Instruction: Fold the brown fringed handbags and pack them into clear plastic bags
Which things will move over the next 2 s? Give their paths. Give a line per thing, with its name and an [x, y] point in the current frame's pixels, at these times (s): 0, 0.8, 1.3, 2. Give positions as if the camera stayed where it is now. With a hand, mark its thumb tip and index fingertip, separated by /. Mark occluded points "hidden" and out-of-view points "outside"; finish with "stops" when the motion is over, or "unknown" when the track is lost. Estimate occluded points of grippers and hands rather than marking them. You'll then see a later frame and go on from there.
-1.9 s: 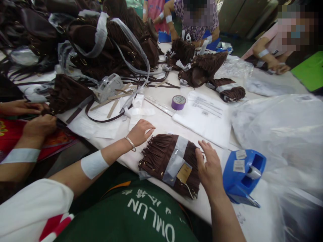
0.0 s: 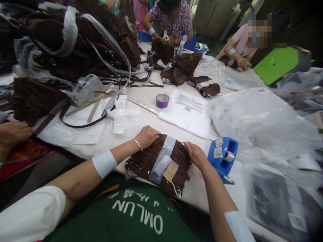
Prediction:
left hand: [159, 137]/[161, 136] [151, 137]/[153, 135] [173, 123]/[175, 122] [177, 124]/[177, 120]
right hand: [185, 144]/[181, 145] [192, 168]/[190, 165] [155, 160]/[160, 144] [156, 158]/[161, 144]

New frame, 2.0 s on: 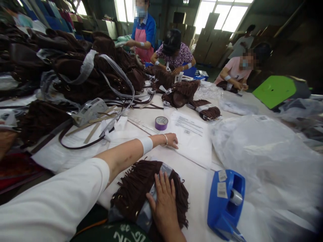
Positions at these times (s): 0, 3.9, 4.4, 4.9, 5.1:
brown fringed handbag with tag: [149, 195] [154, 204] [147, 206] [152, 196] [160, 185]
clear plastic bag with barcode: [188, 136] [159, 178] [147, 207] [150, 207] [153, 201]
left hand: [176, 148]/[177, 144] [124, 181]/[128, 183] [103, 221]/[108, 223] [101, 225]/[98, 234] [104, 221]/[111, 209]
right hand: [149, 193]/[155, 175] [188, 212]/[183, 208] outside/[182, 241] outside outside

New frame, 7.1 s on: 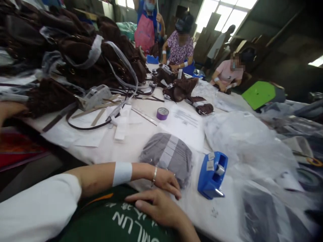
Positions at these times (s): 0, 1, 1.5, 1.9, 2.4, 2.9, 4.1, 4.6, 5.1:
clear plastic bag with barcode: [166, 161] [169, 151] [169, 151] [169, 151] [169, 151] [168, 162] [169, 157] [166, 162] [165, 164]
small white desiccant packet: hidden hidden [249, 156] [269, 165] [189, 174] hidden hidden hidden hidden
right hand: [143, 192]/[133, 191] [254, 164]/[249, 160] [259, 160]/[252, 159] [284, 169]/[277, 167] [202, 174]/[195, 171] [194, 177]/[190, 173] [166, 155]/[174, 148] [165, 198]/[165, 182] [180, 206]/[177, 187]

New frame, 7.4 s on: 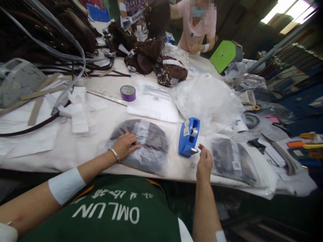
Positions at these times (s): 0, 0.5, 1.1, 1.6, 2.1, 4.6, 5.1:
brown fringed handbag with tag: [140, 141] [138, 142] [136, 142] [132, 143] [134, 144] hidden hidden
clear plastic bag with barcode: [140, 145] [137, 147] [135, 147] [131, 147] [133, 149] hidden hidden
brown fringed handbag with white band: [173, 69] [173, 69] [173, 69] [173, 69] [173, 69] [168, 69] [171, 76]
left hand: [141, 146]/[135, 147] [140, 147]/[135, 147] [140, 148]/[135, 147] [121, 145]/[119, 145] [123, 144]/[120, 145] unknown
right hand: [202, 151]/[200, 147] [199, 160]/[210, 152] [155, 145]/[157, 127] [135, 140]/[137, 145] [127, 144]/[133, 138] [148, 56]/[148, 58] [151, 54]/[152, 54]

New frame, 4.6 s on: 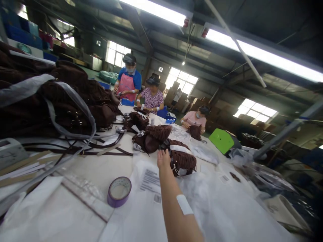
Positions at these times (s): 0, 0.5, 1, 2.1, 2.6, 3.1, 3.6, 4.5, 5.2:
brown fringed handbag with white band: [180, 158] [181, 163] [179, 183] hidden hidden hidden hidden hidden hidden
right hand: [161, 147]/[160, 146] [164, 141]/[164, 141] [175, 189]/[169, 180] unknown

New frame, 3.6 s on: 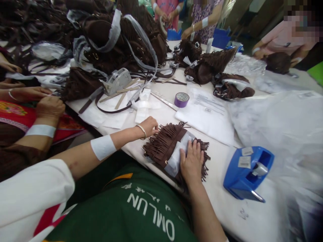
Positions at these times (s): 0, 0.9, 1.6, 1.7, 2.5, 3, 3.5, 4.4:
left hand: [158, 132]/[156, 132] [160, 129]/[164, 125] [168, 135]/[173, 131] [170, 140]/[176, 137] [168, 151]/[174, 142] stops
right hand: [182, 151]/[190, 141] [211, 158]/[214, 151] [202, 161]/[206, 154] [199, 165]/[199, 160] [212, 186]/[206, 182] [216, 182]/[210, 178] [199, 177]/[194, 177] [200, 182]/[199, 182]

